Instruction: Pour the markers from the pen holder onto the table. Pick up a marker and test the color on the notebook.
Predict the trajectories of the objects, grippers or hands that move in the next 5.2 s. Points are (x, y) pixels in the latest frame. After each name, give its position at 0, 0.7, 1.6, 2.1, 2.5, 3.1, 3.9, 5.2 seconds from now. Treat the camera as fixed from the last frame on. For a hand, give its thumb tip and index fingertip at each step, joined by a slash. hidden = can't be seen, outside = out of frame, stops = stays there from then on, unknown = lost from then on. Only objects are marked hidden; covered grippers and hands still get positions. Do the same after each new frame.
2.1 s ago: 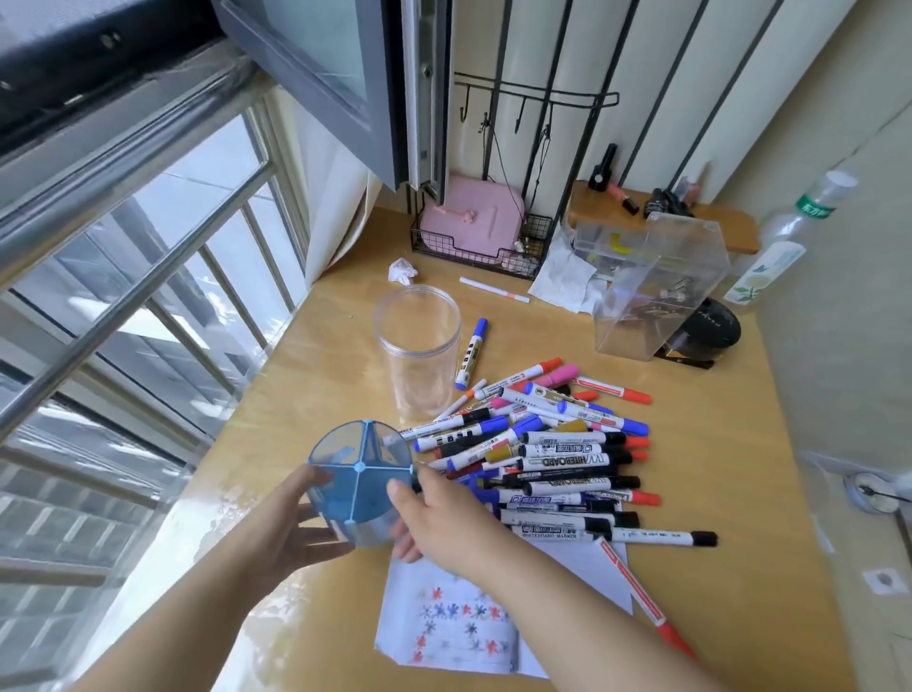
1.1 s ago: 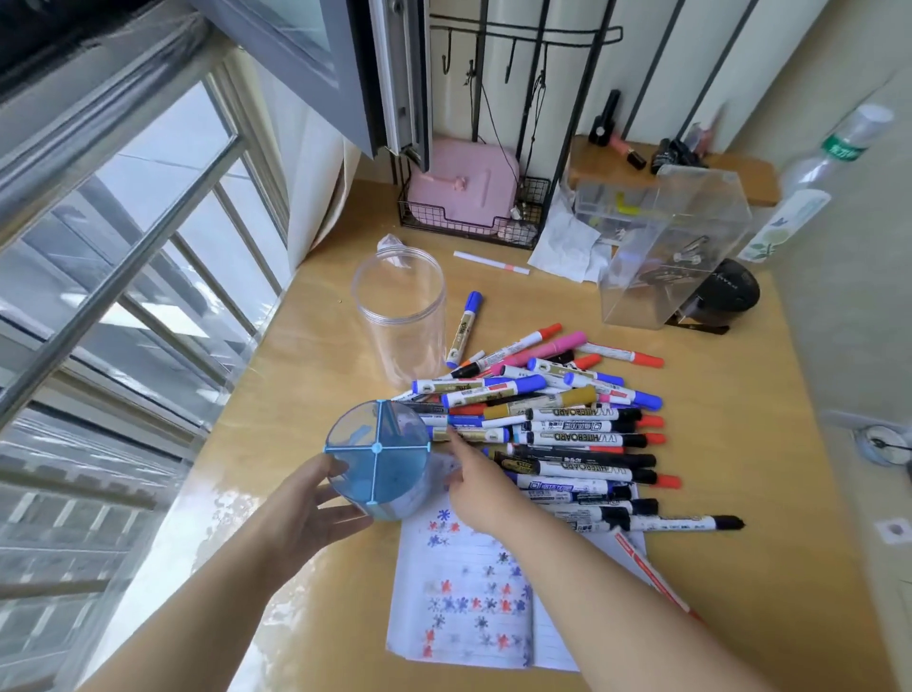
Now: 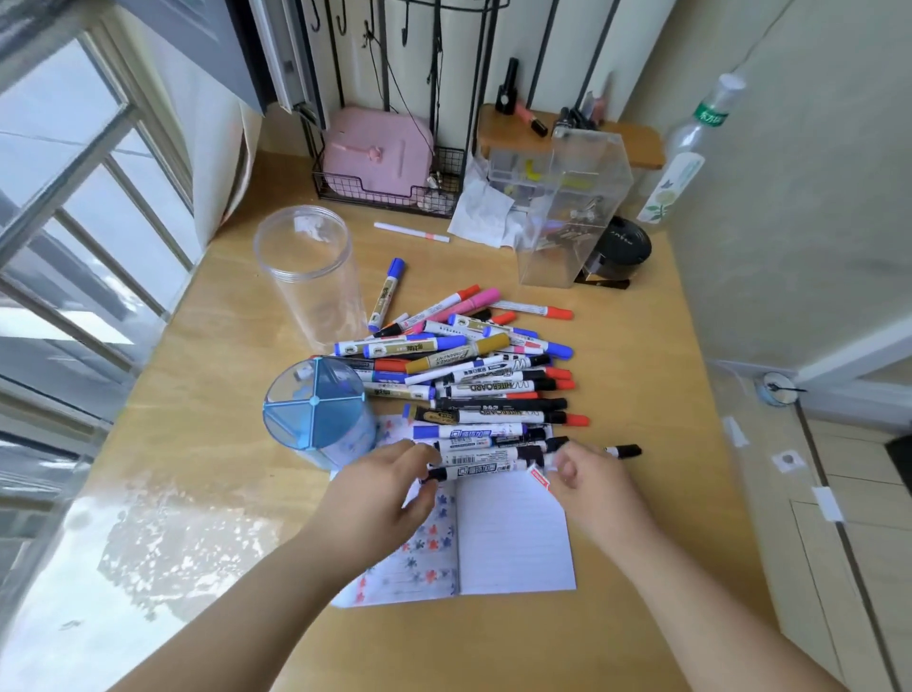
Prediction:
red-capped marker: (544, 481) (503, 512) (463, 604) (469, 656) (529, 592) (598, 578) (520, 461) (505, 623)
pile of assorted markers: (467, 382) (467, 382) (467, 382) (467, 382) (467, 382) (467, 382) (478, 368) (458, 366)
left hand: (435, 486)/(438, 466) (492, 503)/(484, 485) (479, 508)/(463, 515) (473, 556)/(462, 540) (462, 537)/(454, 515) (478, 488)/(471, 475) (479, 401)/(477, 372) (467, 500)/(451, 463)
right hand: (550, 473)/(554, 473) (519, 465)/(528, 466) (475, 505)/(481, 509) (471, 565)/(467, 520) (528, 492)/(530, 448) (576, 467)/(576, 473) (530, 415)/(510, 378) (492, 510)/(491, 513)

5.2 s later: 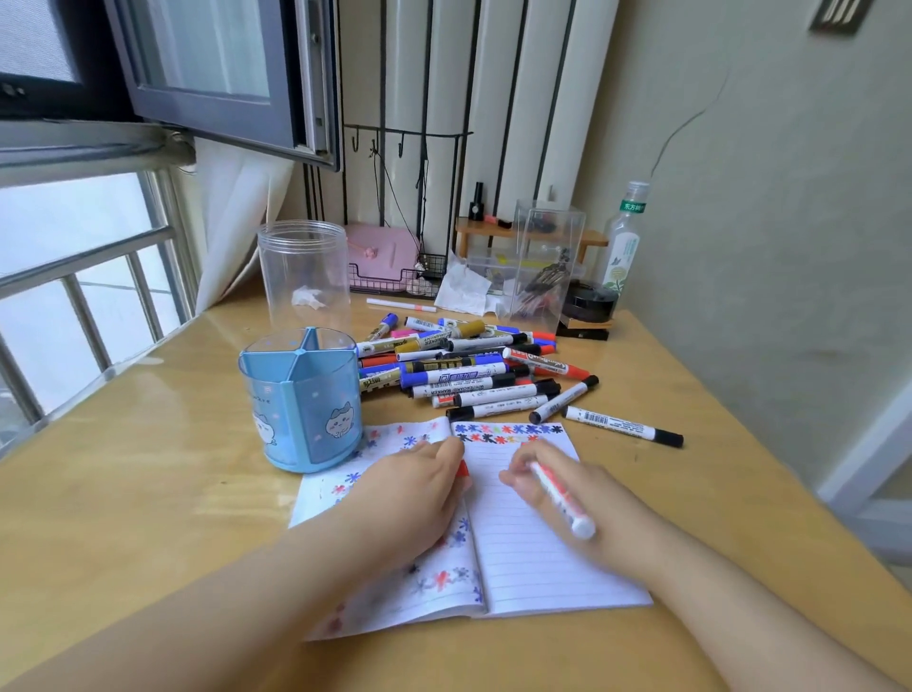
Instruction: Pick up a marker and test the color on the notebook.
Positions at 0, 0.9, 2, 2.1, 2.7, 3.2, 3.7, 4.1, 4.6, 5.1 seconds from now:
red-capped marker: (559, 495) (535, 403) (525, 409) (527, 408) (547, 400) (521, 408) (507, 412) (494, 408) (668, 497) outside
left hand: (479, 468)/(455, 448) (478, 491)/(477, 481) (475, 487)/(488, 467) (474, 487)/(489, 466) (460, 443)/(455, 446) (468, 440)/(463, 448) (471, 438)/(464, 453) (456, 429)/(454, 426) (588, 508)/(581, 463) outside
right hand: (512, 479)/(512, 478) (479, 411)/(497, 425) (475, 423)/(491, 433) (478, 421)/(494, 430) (490, 393)/(504, 402) (475, 405)/(492, 422) (455, 411)/(492, 431) (462, 379)/(480, 393) (724, 496)/(710, 510) unknown

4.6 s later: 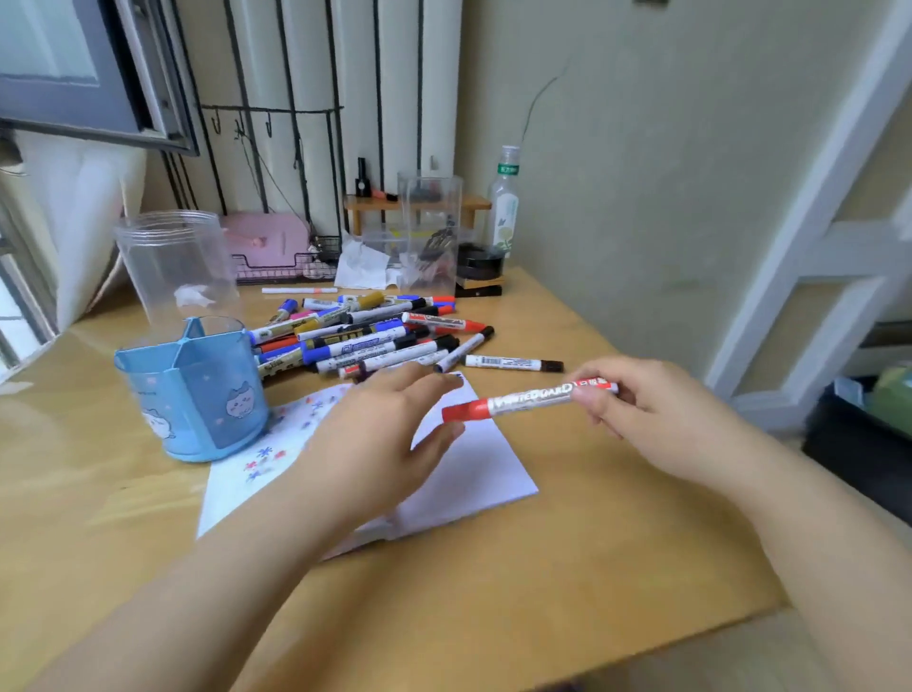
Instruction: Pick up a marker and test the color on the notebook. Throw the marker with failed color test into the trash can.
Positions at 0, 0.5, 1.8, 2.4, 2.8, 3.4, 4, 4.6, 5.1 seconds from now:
red-capped marker: (530, 399) outside hidden hidden hidden hidden hidden hidden hidden
black-capped whiteboard marker: hidden hidden hidden hidden (379, 319) (390, 389) (375, 416) (442, 400) (437, 353)
left hand: (465, 420)/(462, 389) outside (412, 446)/(406, 434) (355, 407)/(360, 402) (356, 400)/(354, 392) (374, 382)/(368, 402) (375, 409)/(362, 431) (359, 408)/(362, 405) (379, 433)/(391, 419)
right hand: (569, 389)/(560, 401) outside (475, 437)/(464, 417) (432, 350)/(404, 337) (386, 343)/(386, 339) (380, 403)/(382, 386) (363, 427)/(383, 426) (411, 380)/(398, 353) (391, 357)/(393, 368)

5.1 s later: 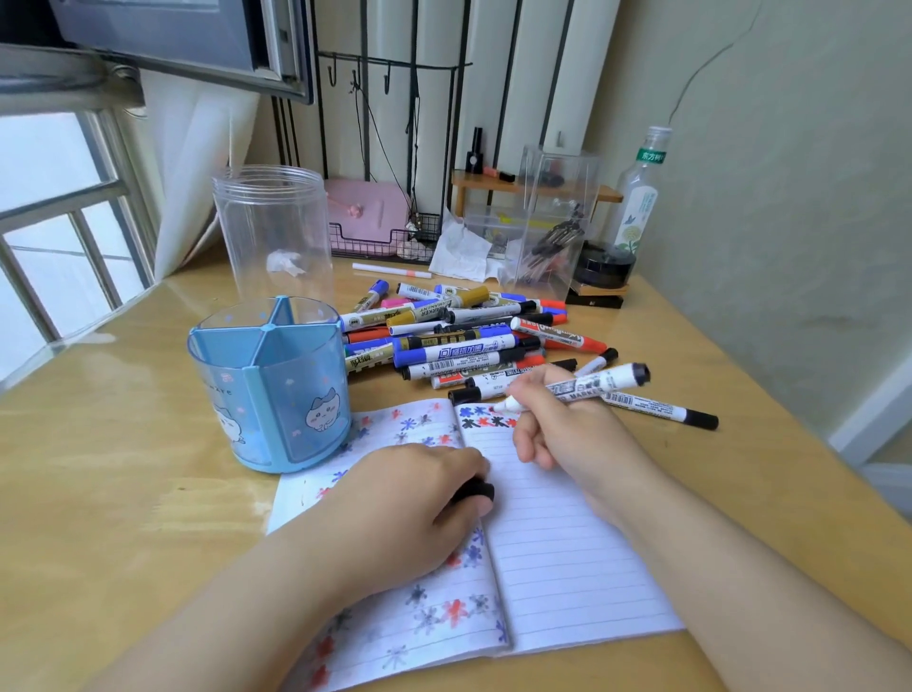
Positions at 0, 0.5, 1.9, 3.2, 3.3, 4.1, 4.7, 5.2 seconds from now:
black-capped whiteboard marker: (573, 390) (548, 386) (545, 392) (541, 360) (551, 360) hidden hidden hidden
left hand: (494, 495)/(499, 466) (493, 489)/(502, 460) (495, 485)/(500, 466) (479, 400)/(461, 417) (485, 396)/(470, 411) unknown
right hand: (509, 382)/(510, 398) (484, 397)/(508, 412) (495, 405)/(520, 416) (496, 346)/(507, 359) (538, 338)/(551, 334) unknown

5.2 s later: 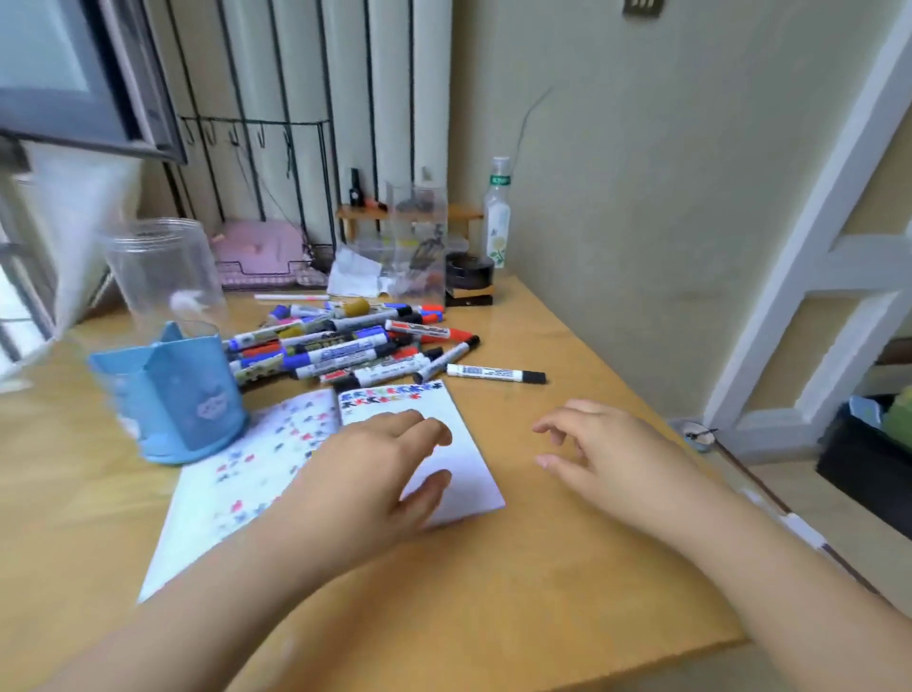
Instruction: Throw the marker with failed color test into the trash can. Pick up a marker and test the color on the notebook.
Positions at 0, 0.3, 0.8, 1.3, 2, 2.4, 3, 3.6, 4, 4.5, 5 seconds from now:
black-capped whiteboard marker: (496, 374) (473, 372) (439, 361) (367, 399) (352, 429) (414, 415) (401, 367) (396, 372) (397, 371) (395, 370) (398, 352)
left hand: (450, 478)/(447, 456) (377, 436)/(376, 418) (374, 399)/(377, 378) (331, 400)/(330, 399) (337, 422)/(324, 438) (325, 408)/(322, 419) (333, 437)/(353, 433) (336, 437)/(354, 436) (336, 436)/(354, 437) (336, 436)/(354, 434) (308, 386)/(316, 402)
right hand: (531, 448)/(523, 420) (481, 374)/(472, 362) (418, 333)/(415, 326) (355, 396)/(353, 350) (327, 428)/(340, 437) (384, 385)/(360, 363) (347, 379)/(356, 385) (349, 390)/(367, 393) (351, 391)/(369, 394) (346, 389)/(364, 395) (346, 352)/(355, 360)

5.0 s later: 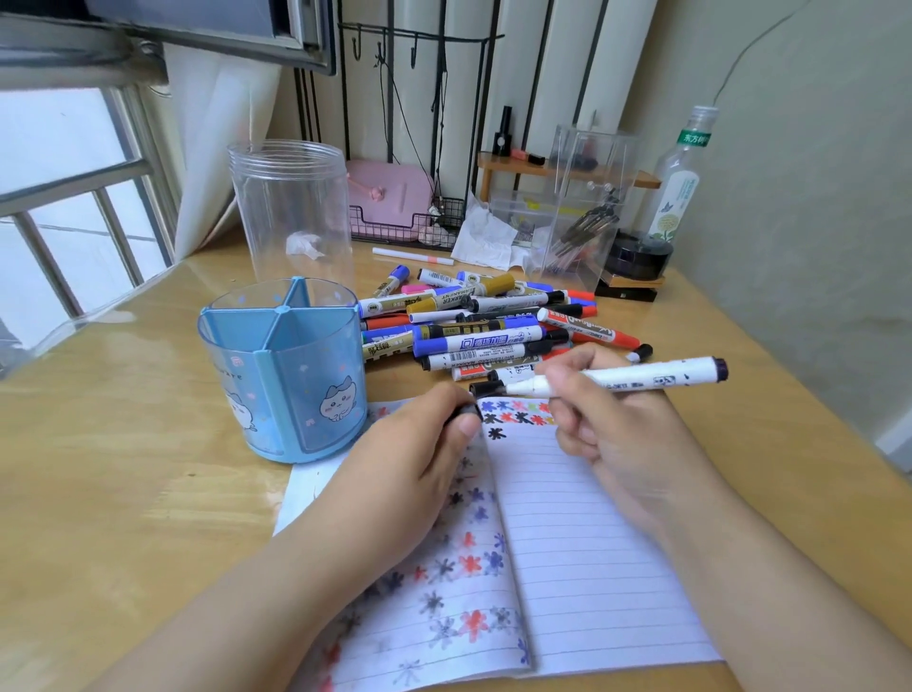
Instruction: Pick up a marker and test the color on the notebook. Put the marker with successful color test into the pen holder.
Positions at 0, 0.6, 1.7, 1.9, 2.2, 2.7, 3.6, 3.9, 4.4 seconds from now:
black-capped whiteboard marker: (613, 380) (572, 394) (392, 208) (313, 296) (301, 344) stops
black-capped white marker: (516, 380) (516, 380) hidden hidden hidden (544, 375) (563, 424) (575, 459) (563, 471)
left hand: (482, 409)/(483, 430) (505, 432)/(506, 430) (279, 394)/(272, 368) (273, 423)/(272, 408) (302, 431)/(302, 421) (489, 395)/(494, 381) (493, 437)/(484, 433) (530, 468)/(508, 468) (547, 462)/(530, 467)
right hand: (533, 364)/(547, 380) (502, 390)/(543, 415) (372, 207)/(374, 229) (300, 273)/(322, 313) (318, 306)/(321, 309) (583, 389)/(572, 374) (563, 431)/(555, 414) (532, 467)/(525, 457) (547, 472)/(518, 455)

